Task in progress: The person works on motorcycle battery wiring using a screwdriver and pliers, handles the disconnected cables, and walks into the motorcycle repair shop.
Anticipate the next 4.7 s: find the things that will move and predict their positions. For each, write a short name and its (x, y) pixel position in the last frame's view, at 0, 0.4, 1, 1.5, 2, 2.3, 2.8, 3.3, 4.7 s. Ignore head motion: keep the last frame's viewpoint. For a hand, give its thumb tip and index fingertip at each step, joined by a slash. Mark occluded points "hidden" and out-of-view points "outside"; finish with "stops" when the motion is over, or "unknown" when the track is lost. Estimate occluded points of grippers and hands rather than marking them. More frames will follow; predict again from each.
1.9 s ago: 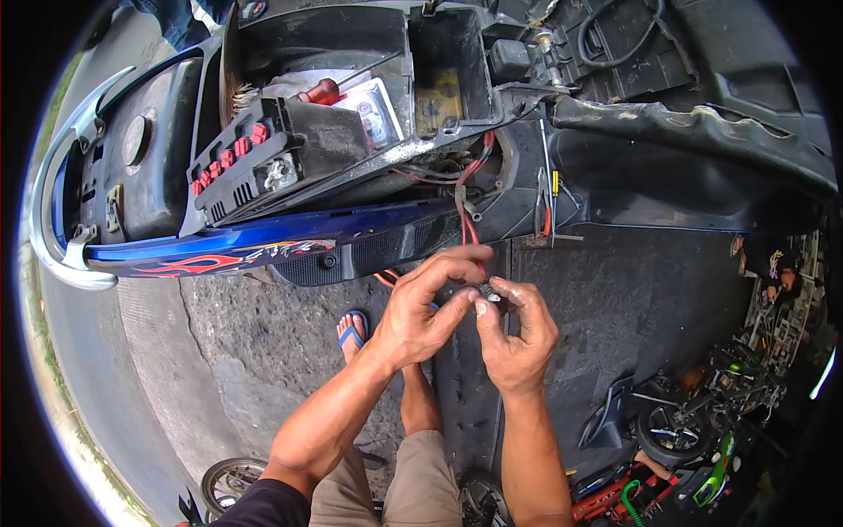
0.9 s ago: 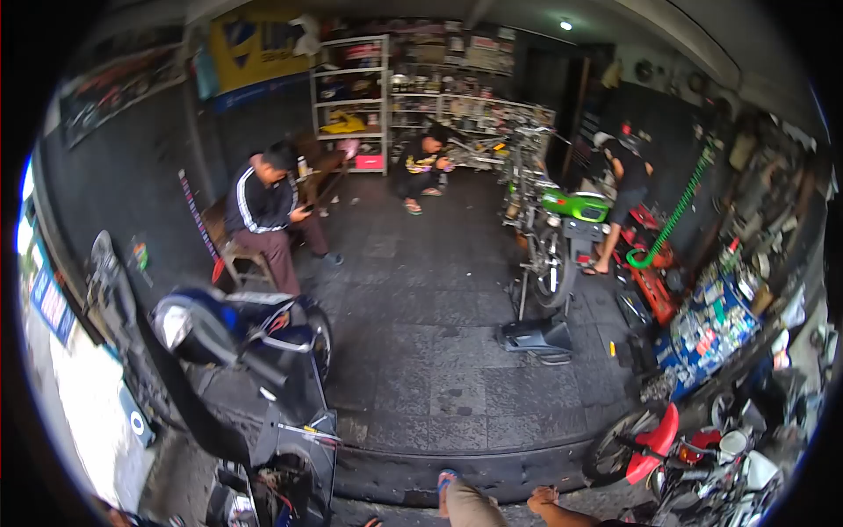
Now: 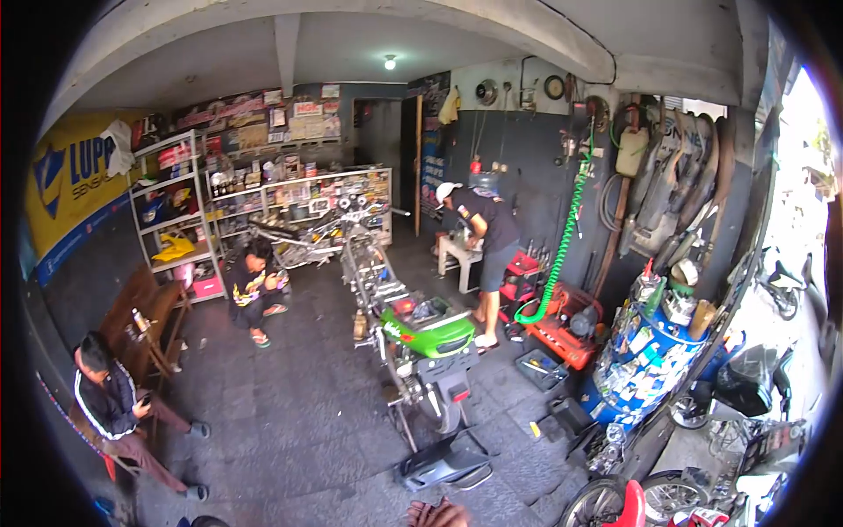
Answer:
left hand: outside/(470, 518) (474, 455)/(485, 464) (478, 438)/(471, 443) (456, 502)/(455, 505) (510, 408)/(515, 411) (514, 384)/(519, 387) (492, 341)/(500, 340) (453, 331)/(458, 335) (456, 299)/(460, 301)
right hand: outside/(453, 510) (451, 470)/(467, 454) (576, 481)/(571, 490) (610, 380)/(609, 384) (556, 332)/(558, 336) (546, 305)/(547, 307) (510, 278)/(513, 280) (465, 261)/(468, 264) (424, 265)/(424, 266)

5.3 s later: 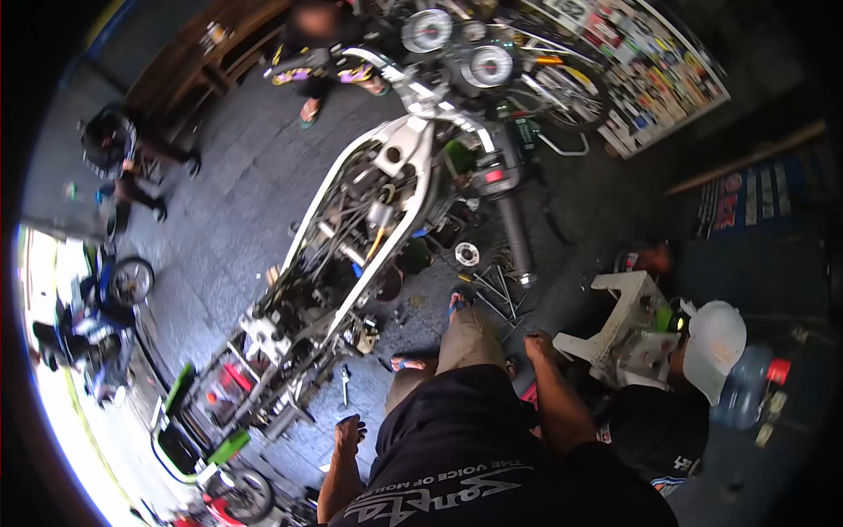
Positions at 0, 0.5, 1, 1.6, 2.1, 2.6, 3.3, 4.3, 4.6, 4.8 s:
small metal battery terminal: hidden hidden hidden hidden (632, 245) (688, 186) (720, 145) hidden hidden hidden
left hand: (357, 415)/(361, 417) (391, 337)/(393, 346) (480, 254)/(485, 264) (471, 252)/(462, 252) (489, 236)/(481, 241) (569, 142)/(567, 150) (672, 128)/(665, 132) (685, 102)/(683, 108) (647, 51)/(645, 57) (622, 20)/(619, 25)
right hand: (525, 338)/(526, 339) (530, 296)/(533, 302) (472, 210)/(476, 222) (562, 297)/(564, 304) (636, 242)/(635, 251) (688, 208)/(686, 215) (720, 143)/(718, 145) (669, 73)/(668, 74) (644, 44)/(641, 46) (624, 24)/(621, 25)

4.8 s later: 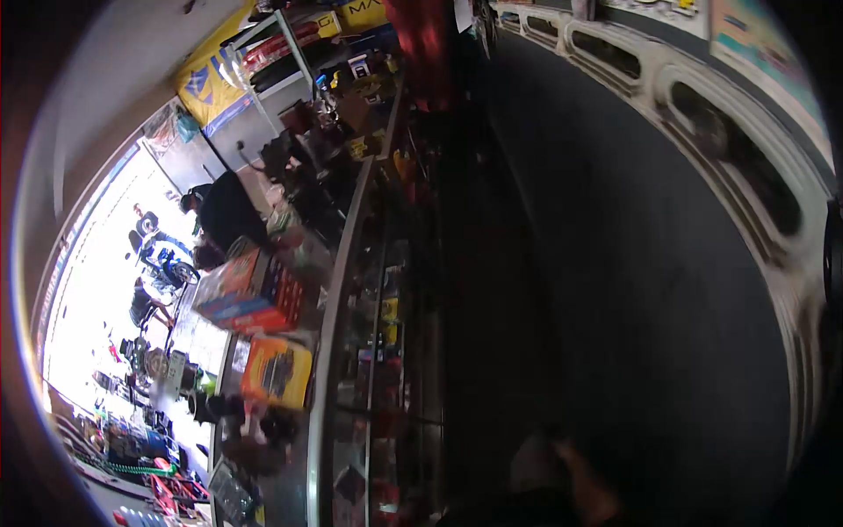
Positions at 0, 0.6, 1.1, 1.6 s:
left hand: (408, 453)/(407, 454) (427, 320)/(426, 330) (439, 228)/(437, 236) (443, 189)/(445, 199)
right hand: (548, 441)/(557, 435) (503, 239)/(509, 241) (491, 200)/(496, 205) (466, 173)/(468, 176)

